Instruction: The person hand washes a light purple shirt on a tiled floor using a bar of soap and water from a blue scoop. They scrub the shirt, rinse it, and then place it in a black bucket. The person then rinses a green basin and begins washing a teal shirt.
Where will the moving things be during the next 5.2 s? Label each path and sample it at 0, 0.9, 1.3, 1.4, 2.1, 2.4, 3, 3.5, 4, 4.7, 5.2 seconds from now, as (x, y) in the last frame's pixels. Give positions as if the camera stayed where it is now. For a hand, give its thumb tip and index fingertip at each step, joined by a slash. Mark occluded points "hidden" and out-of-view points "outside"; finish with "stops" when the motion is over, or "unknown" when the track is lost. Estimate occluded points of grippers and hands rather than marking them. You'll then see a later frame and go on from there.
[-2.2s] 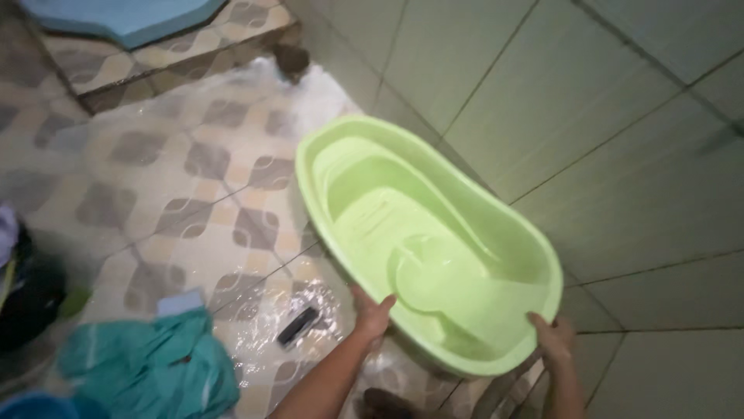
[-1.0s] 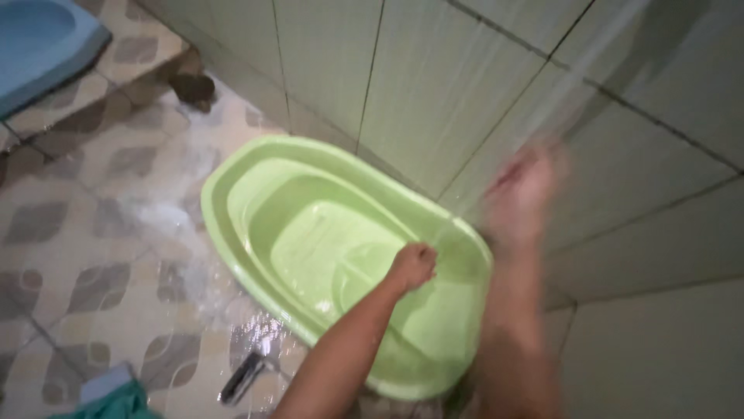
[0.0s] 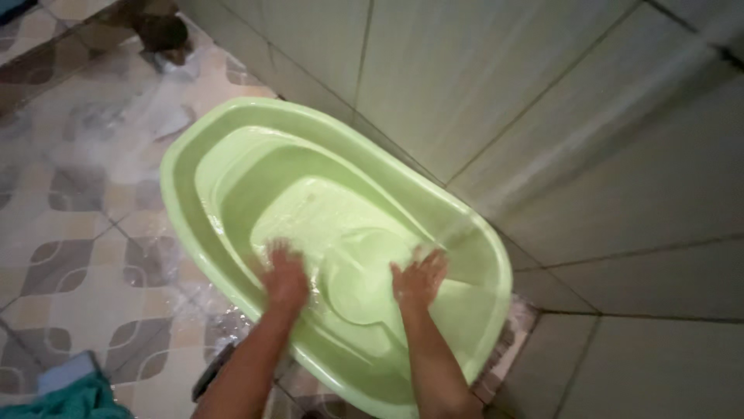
green plastic basin: (337, 256) (316, 252) (306, 255) (302, 257) (296, 271) (301, 265) (314, 284) (182, 288) outside (271, 330) (268, 371)
left hand: (297, 270)/(296, 249) (215, 282)/(164, 257) (214, 282)/(160, 253) (212, 282)/(159, 253) (211, 284)/(193, 246) (220, 280)/(204, 242) (256, 312)/(212, 292) (234, 320)/(233, 306) (182, 255)/(217, 232) (269, 358)/(227, 337) (289, 381)/(256, 347)
right hand: (384, 276)/(409, 253) (291, 242)/(298, 218) (294, 250)/(298, 228) (282, 286)/(274, 264) (365, 270)/(386, 248) (271, 272)/(278, 255) (445, 373)/(462, 374) (336, 302)/(369, 278) outside (408, 393)/(431, 382) (324, 369)/(340, 336)

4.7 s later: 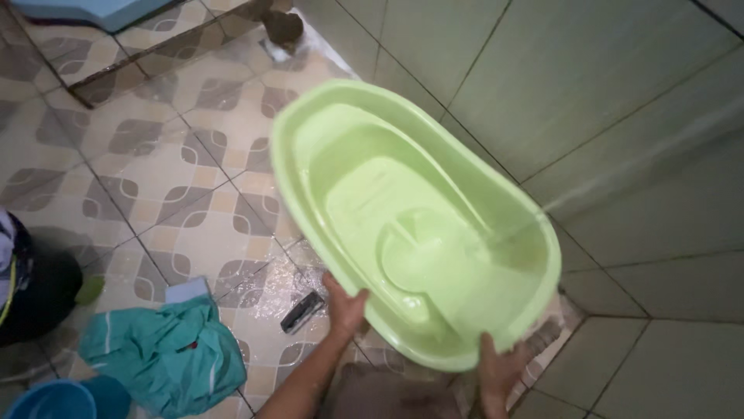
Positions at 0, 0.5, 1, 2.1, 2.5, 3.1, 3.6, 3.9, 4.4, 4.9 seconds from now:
green plastic basin: (415, 226) (432, 247) (375, 183) stops
teal shirt: (166, 354) (166, 354) (166, 354) (203, 333) (189, 376) (201, 335) (152, 348) (173, 333) (154, 366) (122, 395)
blue water scoop: (60, 402) (60, 402) (60, 402) (60, 402) (60, 402) (44, 390) (196, 193) (273, 188) (269, 194) (269, 194)
left hand: (366, 289)/(332, 269) (380, 311)/(353, 281) (197, 376)/(201, 372) (119, 399)/(119, 375) outside outside outside (40, 372)/(28, 369) (152, 392)/(148, 373) (202, 338)/(189, 305)
right hand: (484, 336)/(505, 332) (414, 301)/(430, 276) (244, 299)/(234, 291) (215, 256)/(227, 261) (109, 378)/(109, 387) outside (218, 244)/(228, 247) (284, 227)/(295, 223) (180, 313)/(190, 305) (184, 263)/(185, 248)

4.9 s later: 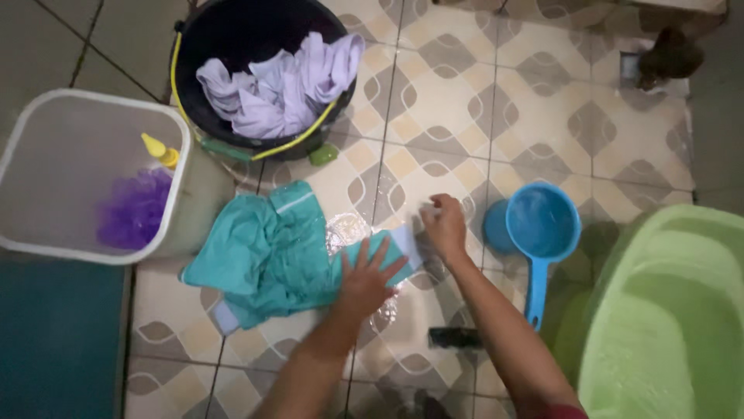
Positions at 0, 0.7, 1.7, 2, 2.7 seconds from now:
green soap bar: (323, 155) (405, 199) (433, 253) (441, 269) hidden
left hand: (393, 291)/(405, 255) (391, 276)/(389, 259) (412, 287)/(401, 242) (413, 279)/(403, 240) (416, 287)/(398, 232)
right hand: (420, 210)/(429, 198) (402, 195)/(409, 194) (408, 258)/(417, 250) (435, 268)/(441, 263) (404, 243)/(409, 235)

